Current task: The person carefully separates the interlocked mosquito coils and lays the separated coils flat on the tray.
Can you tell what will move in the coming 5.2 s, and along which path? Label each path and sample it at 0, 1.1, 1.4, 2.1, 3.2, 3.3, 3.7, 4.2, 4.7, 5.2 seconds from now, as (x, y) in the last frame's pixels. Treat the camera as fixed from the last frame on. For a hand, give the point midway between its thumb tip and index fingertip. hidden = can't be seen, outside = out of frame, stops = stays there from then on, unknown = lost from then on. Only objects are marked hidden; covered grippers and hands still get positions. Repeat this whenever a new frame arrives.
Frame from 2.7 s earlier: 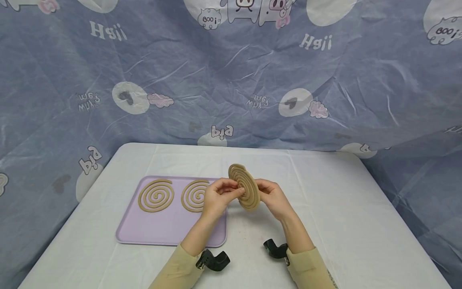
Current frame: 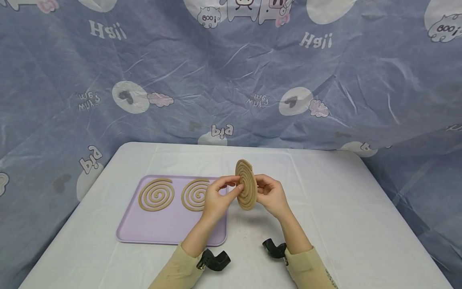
tan interlocked double mosquito coil: (246, 185) (244, 186) (245, 186) (245, 191) (240, 190) (240, 190) (240, 190) (243, 190) (242, 194) (242, 195)
left hand: (246, 182) (247, 185) (248, 186) (248, 190) (244, 190) stops
right hand: (253, 187) (251, 189) (252, 188) (253, 193) (246, 191) (246, 191) (246, 191) (248, 192) (246, 196) (247, 196)

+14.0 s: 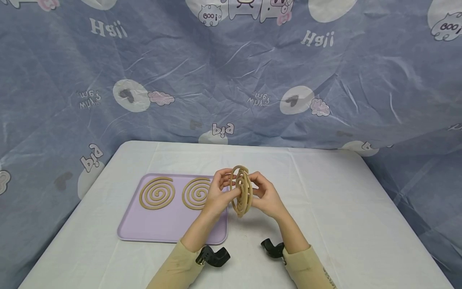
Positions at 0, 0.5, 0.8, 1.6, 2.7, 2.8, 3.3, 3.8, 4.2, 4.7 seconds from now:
right hand: (247, 189) (247, 189) (247, 187) (250, 188) (252, 185) stops

